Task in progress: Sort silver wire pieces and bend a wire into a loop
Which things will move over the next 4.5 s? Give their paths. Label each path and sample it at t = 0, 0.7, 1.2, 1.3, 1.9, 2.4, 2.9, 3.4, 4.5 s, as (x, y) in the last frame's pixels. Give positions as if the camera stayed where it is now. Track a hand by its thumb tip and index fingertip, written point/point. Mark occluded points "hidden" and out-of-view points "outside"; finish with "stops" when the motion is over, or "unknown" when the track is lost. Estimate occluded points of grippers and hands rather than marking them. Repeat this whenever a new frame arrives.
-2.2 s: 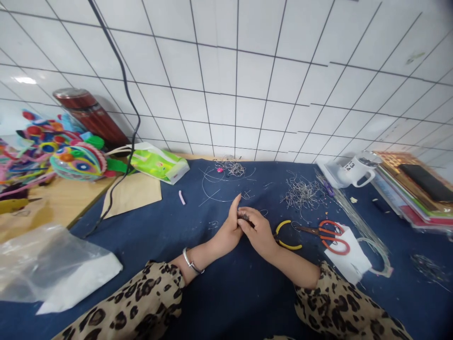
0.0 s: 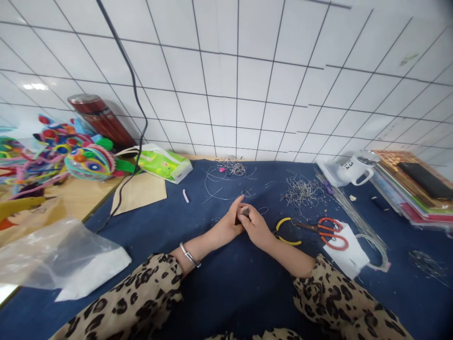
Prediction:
bundle of short silver wire pieces: (244, 212) (242, 215) (240, 217) (239, 217) (235, 213) stops
left hand: (246, 225)/(244, 196) (242, 223)/(244, 199) (243, 225)/(242, 197) (244, 226)/(243, 197) (240, 216)/(241, 217) (237, 218)/(238, 220) (237, 217)/(240, 219) (235, 216)/(237, 221) (238, 217)/(244, 208)
right hand: (243, 215)/(239, 215) (240, 221)/(237, 210) (237, 224)/(235, 221) (238, 223)/(237, 223) (238, 214)/(237, 213) stops

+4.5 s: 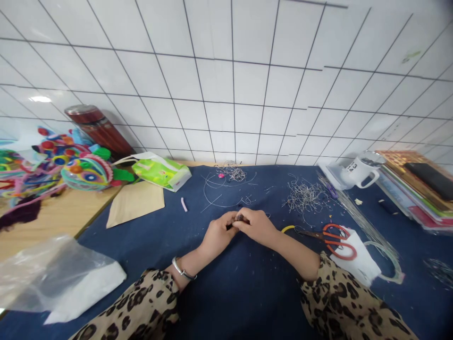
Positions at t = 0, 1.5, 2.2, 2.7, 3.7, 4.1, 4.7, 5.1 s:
left hand: (237, 227)/(244, 216) (245, 220)/(251, 218) (221, 203)/(240, 204) (231, 211)/(233, 224) (233, 211)/(235, 221) (232, 212)/(234, 221) (222, 205)/(235, 207) (221, 199)/(241, 199)
right hand: (237, 223)/(239, 222) (245, 218)/(241, 220) (231, 225)/(228, 225) (228, 228)/(226, 230) (227, 225)/(225, 225) (228, 224)/(224, 225) (229, 222)/(226, 225) (238, 217)/(234, 219)

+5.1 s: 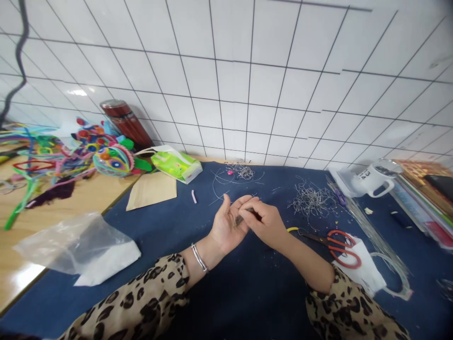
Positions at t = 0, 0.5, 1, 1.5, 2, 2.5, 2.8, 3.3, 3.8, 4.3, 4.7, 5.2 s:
bundle of short silver wire pieces: (246, 215) (251, 225) (246, 221) (244, 223) (242, 225) (244, 227) (251, 219) (258, 214) (256, 213) (256, 215) (256, 220) (255, 219)
left hand: (230, 194)/(249, 196) (230, 206)/(250, 203) (227, 206)/(246, 199) (227, 205)/(247, 198) (228, 205)/(249, 198) (230, 207)/(252, 202) (240, 208)/(256, 212) (249, 217)/(252, 226) (251, 217)/(249, 226) (252, 217)/(251, 228) (253, 218)/(259, 226) (245, 210)/(262, 205)
right hand: (244, 213)/(241, 214) (243, 223)/(239, 229) (242, 218)/(240, 222) (241, 219)/(240, 223) (241, 222)/(237, 226) (240, 224)/(239, 231) (247, 218)/(243, 222) (252, 213)/(250, 219) (249, 216)/(245, 206) (252, 212)/(244, 216) (256, 207)/(249, 214) (259, 202)/(251, 210)

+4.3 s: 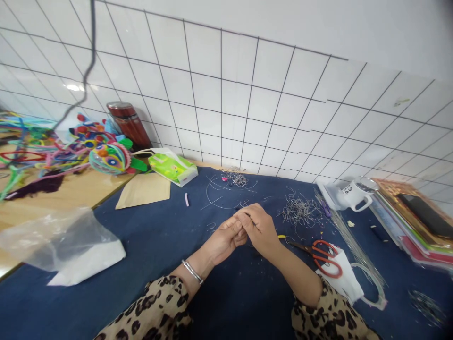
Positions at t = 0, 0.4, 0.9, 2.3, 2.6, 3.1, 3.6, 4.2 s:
bundle of short silver wire pieces: (246, 218) (245, 223) (245, 223) (247, 222) (246, 225) (243, 218) (242, 224) (238, 231)
left hand: (241, 221)/(240, 231) (243, 222)/(248, 229) (236, 214)/(252, 210) (241, 223)/(247, 218) (245, 223)/(253, 221) (241, 223)/(242, 232) (242, 227)/(242, 239) (237, 223)/(249, 224)
right hand: (242, 215)/(235, 218) (246, 210)/(239, 217) (249, 206)/(241, 213) (250, 207)/(241, 214) (244, 209)/(235, 214) (243, 222)/(234, 213) (244, 220)/(238, 222) (242, 218)/(237, 222)

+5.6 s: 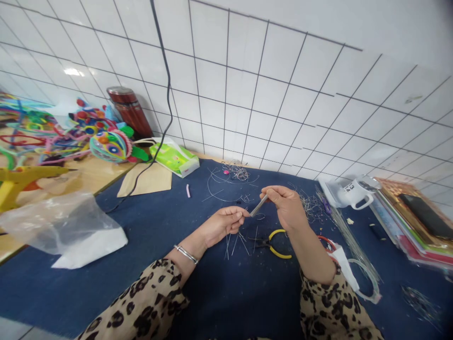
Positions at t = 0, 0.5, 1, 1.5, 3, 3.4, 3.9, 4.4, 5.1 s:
bundle of short silver wire pieces: (258, 205) (250, 210) (248, 214) (244, 221) (246, 216) (247, 213) (248, 212) (246, 218) (247, 214)
left hand: (242, 214)/(248, 215) (248, 216)/(254, 215) (248, 218)/(253, 212) (240, 206)/(247, 211) (246, 220)/(249, 230) (248, 221)/(253, 227) (247, 222)/(251, 230) (245, 222)/(253, 220) (247, 219)/(252, 217)
right hand: (267, 191)/(263, 189) (252, 201)/(249, 203) (247, 206)/(245, 209) (247, 206)/(245, 212) (245, 216)/(241, 216) (243, 214)/(244, 215) (244, 215)/(241, 219) (243, 212)/(243, 215) (248, 205)/(244, 209)

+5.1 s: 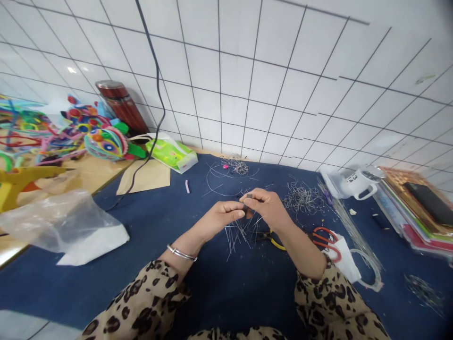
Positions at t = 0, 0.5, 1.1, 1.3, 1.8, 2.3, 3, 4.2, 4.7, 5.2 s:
bundle of short silver wire pieces: (246, 208) (244, 205) (247, 205) (247, 204) (245, 216) (250, 206) (253, 202) (246, 210) (246, 206) (246, 199)
left hand: (245, 213)/(251, 211) (244, 217)/(249, 222) (246, 215)/(252, 223) (245, 216)/(248, 225) (244, 227)/(244, 240) (236, 208)/(247, 211) (230, 193)/(236, 194) (246, 222)/(250, 229) (234, 198)/(246, 201) (245, 209)/(249, 215)
right hand: (246, 199)/(243, 203) (244, 209)/(236, 209) (241, 208)/(245, 218) (241, 209)/(242, 213) (242, 220)/(238, 218) (245, 208)/(244, 213) (243, 206)/(242, 207) (242, 209)/(241, 215) (243, 206)/(241, 207) (246, 201)/(242, 193)

